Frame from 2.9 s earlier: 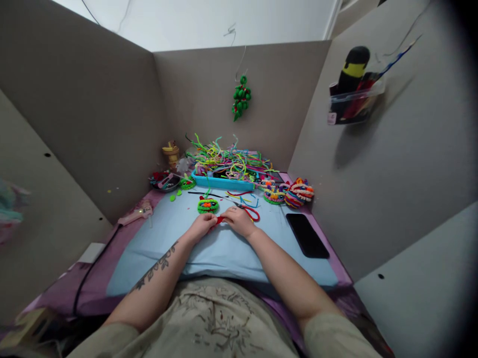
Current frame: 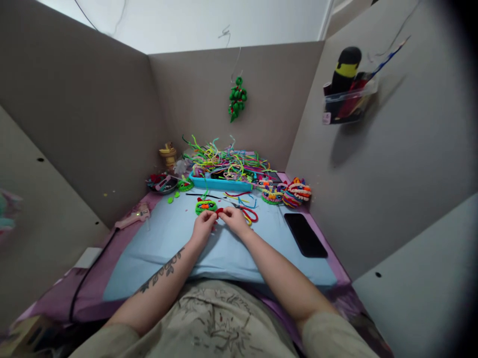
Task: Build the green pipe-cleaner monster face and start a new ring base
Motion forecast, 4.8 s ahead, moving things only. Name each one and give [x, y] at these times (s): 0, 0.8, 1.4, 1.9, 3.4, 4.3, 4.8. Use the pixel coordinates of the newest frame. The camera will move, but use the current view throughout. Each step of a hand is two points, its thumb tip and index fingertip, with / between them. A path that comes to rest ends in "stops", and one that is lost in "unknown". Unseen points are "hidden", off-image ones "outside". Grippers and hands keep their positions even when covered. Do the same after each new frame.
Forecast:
left hand: [218, 214]/[216, 217] [220, 217]/[219, 218] [221, 216]/[220, 222] [223, 219]/[220, 224] [223, 221]/[220, 225] [222, 220]/[219, 224] [217, 224]/[213, 226]

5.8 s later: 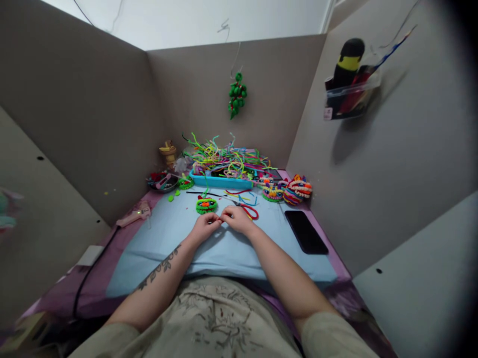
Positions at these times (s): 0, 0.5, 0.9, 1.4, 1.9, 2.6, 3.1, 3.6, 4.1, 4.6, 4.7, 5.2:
small red pipe-cleaner piece: [220, 219] [221, 217] [218, 211] stops
left hand: [222, 222]/[220, 225] [222, 220]/[219, 224] [217, 215]/[214, 219] [219, 217]/[216, 220] [215, 214]/[215, 213] [217, 215]/[218, 213] [217, 215]/[218, 216] [216, 214]/[217, 215] [218, 215]/[218, 215] [218, 216]/[218, 216] [216, 214]/[218, 214] [217, 216]/[218, 212]

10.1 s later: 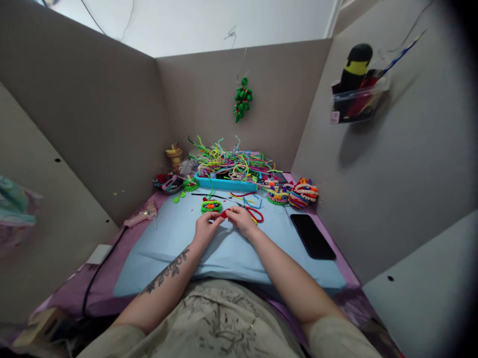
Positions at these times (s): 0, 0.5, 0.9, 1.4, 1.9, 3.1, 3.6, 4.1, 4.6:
small red pipe-cleaner piece: [224, 215] [223, 215] [223, 216] [230, 203] [217, 198] stops
left hand: [223, 218]/[222, 217] [221, 216]/[222, 218] [221, 216]/[222, 219] [216, 210]/[211, 199] [215, 212]/[215, 200] [214, 202]/[213, 205] [214, 203]/[214, 205] [215, 198]/[216, 194] [216, 199]/[218, 198]
right hand: [226, 211]/[230, 218] [225, 213]/[227, 217] [227, 212]/[226, 217] [233, 198]/[231, 201] [218, 192]/[216, 195] [218, 197]/[217, 198] [217, 199]/[216, 201] [218, 198]/[215, 200] [220, 205]/[218, 207]

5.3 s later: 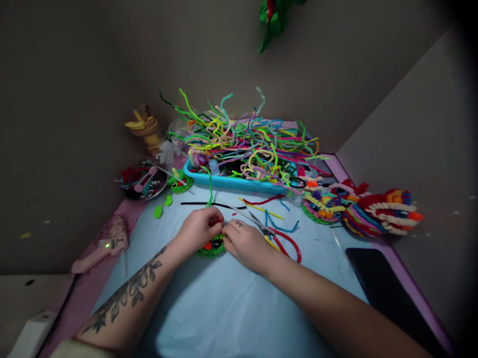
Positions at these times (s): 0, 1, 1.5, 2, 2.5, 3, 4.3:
left hand: [220, 226]/[222, 225] [209, 255]/[208, 247] [213, 254]/[214, 234] [203, 254]/[192, 227] [207, 257]/[201, 240] [207, 258]/[201, 234] [206, 255]/[201, 240]
right hand: [225, 236]/[223, 237] [224, 226]/[215, 221] [223, 223]/[220, 228] [228, 221]/[219, 218] [224, 223]/[219, 227] [227, 240]/[221, 239] [224, 242]/[221, 233]

